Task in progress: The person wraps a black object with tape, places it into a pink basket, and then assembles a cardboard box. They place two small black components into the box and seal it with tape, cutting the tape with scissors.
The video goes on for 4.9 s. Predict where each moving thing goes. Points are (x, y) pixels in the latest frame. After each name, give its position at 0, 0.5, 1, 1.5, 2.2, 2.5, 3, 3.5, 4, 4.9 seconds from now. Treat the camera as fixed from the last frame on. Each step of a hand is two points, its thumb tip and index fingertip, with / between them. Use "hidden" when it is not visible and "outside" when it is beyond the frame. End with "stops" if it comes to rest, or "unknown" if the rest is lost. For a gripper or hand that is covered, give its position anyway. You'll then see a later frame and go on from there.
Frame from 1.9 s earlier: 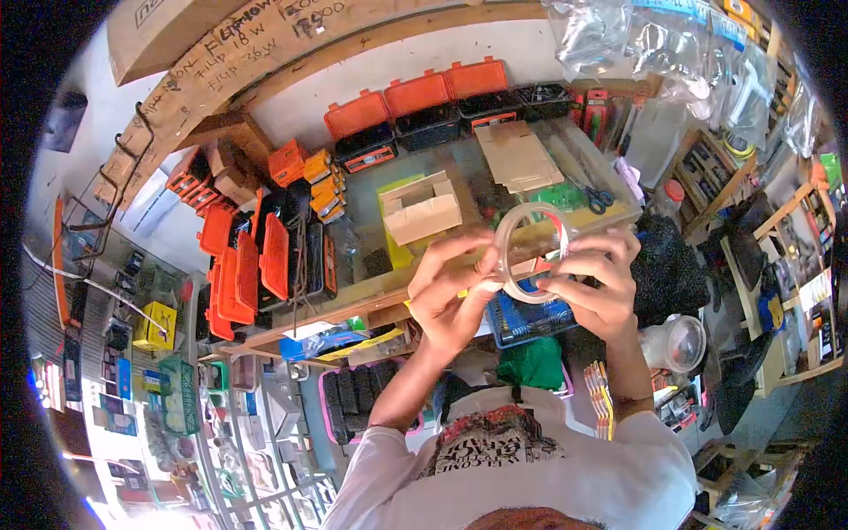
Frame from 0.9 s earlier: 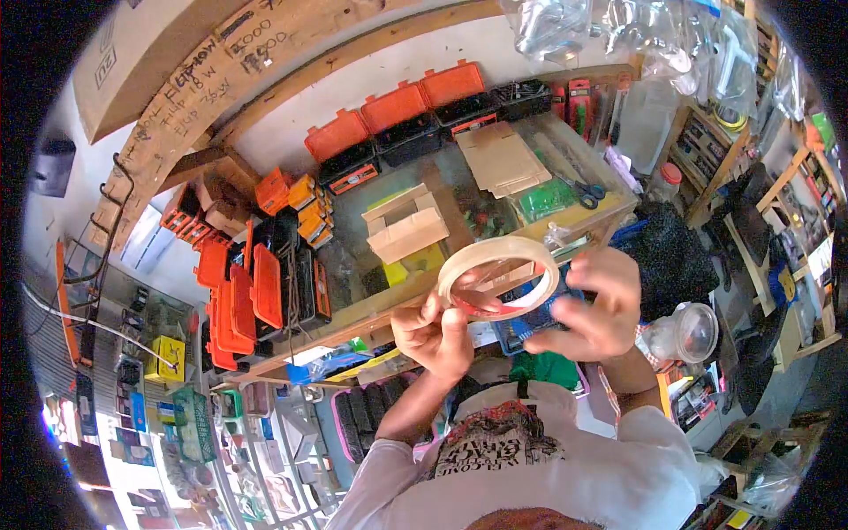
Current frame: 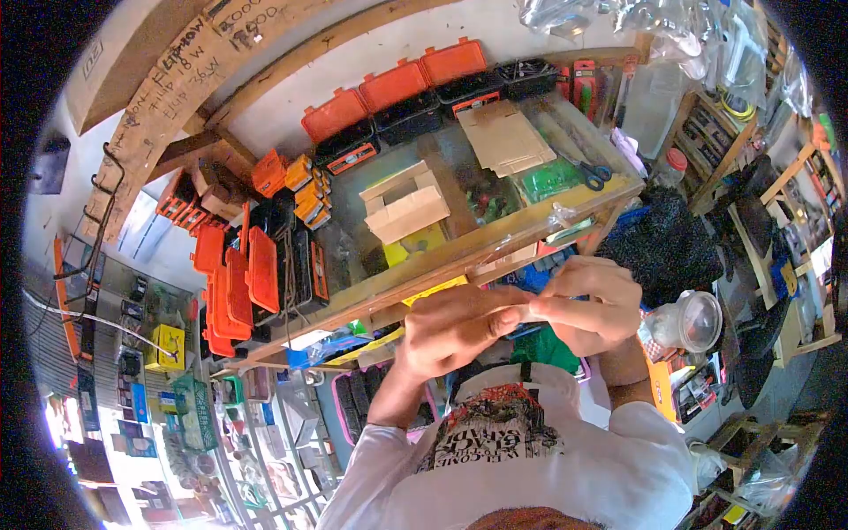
clear tape roll: (522, 314) (525, 341) (533, 361) (533, 367) (515, 367) (517, 363) (514, 357) (519, 361) (527, 352) (528, 312)
left hand: (514, 325)/(513, 318) (514, 357)/(504, 346) (516, 373)/(511, 366) (505, 399)/(521, 382) (494, 398)/(505, 377) (493, 395)/(505, 371) (500, 372)/(503, 354) (496, 366)/(506, 354) (509, 343)/(506, 332) (502, 277)/(490, 263)
right hand: (542, 306)/(530, 301) (534, 344)/(519, 342) (538, 359)/(541, 359) (530, 371)/(525, 365) (522, 368)/(519, 363) (519, 362)/(514, 357) (522, 356)/(518, 349) (528, 358)/(523, 340) (529, 348)/(525, 316) (511, 282)/(514, 268)

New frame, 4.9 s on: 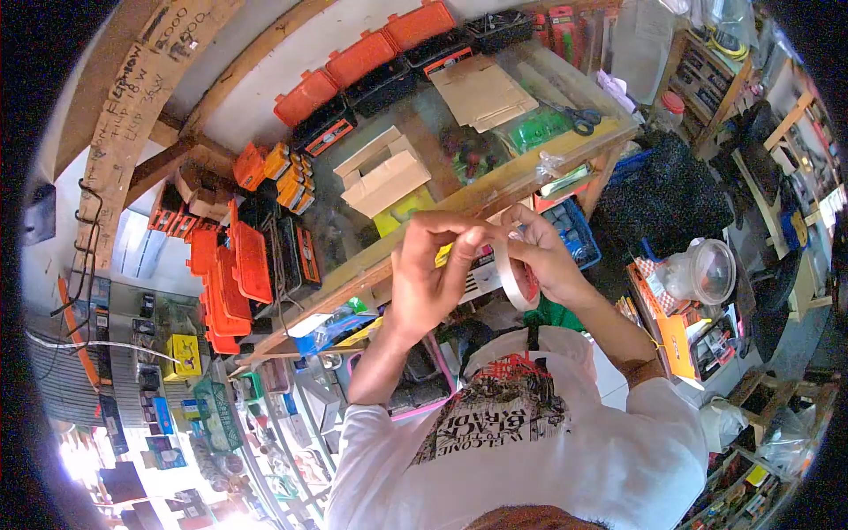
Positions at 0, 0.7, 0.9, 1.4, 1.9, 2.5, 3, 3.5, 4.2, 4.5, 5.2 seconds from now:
clear tape roll: (517, 272) (521, 251) (507, 243) (490, 143) (478, 143) (479, 145) (480, 145) (498, 143) (488, 155) stops
black-handled scissors: (574, 115) (574, 115) (574, 115) (579, 109) (578, 82) (519, 101) (510, 99) (556, 97) (592, 106) stops
short strip of clear tape: hidden hidden hidden hidden hidden hidden hidden hidden hidden (466, 109) (399, 123)
left hand: (478, 236)/(463, 222) (530, 290)/(497, 224) (517, 268)/(471, 208) (496, 168)/(480, 90) (480, 164)/(461, 90) (481, 165)/(461, 91) (482, 169)/(462, 92) (504, 163)/(496, 92) (494, 141)/(481, 91) (443, 143)/(433, 101) (387, 156)/(378, 122)
right hand: (498, 240)/(500, 226) (504, 237)/(496, 223) (531, 241)/(526, 222) (589, 116)/(583, 101) (599, 93)/(582, 70) (554, 128)/(526, 89) (544, 106)/(517, 90) (582, 107)/(562, 92) (595, 99)/(589, 85) (496, 99)/(491, 72) (418, 128)/(424, 104)

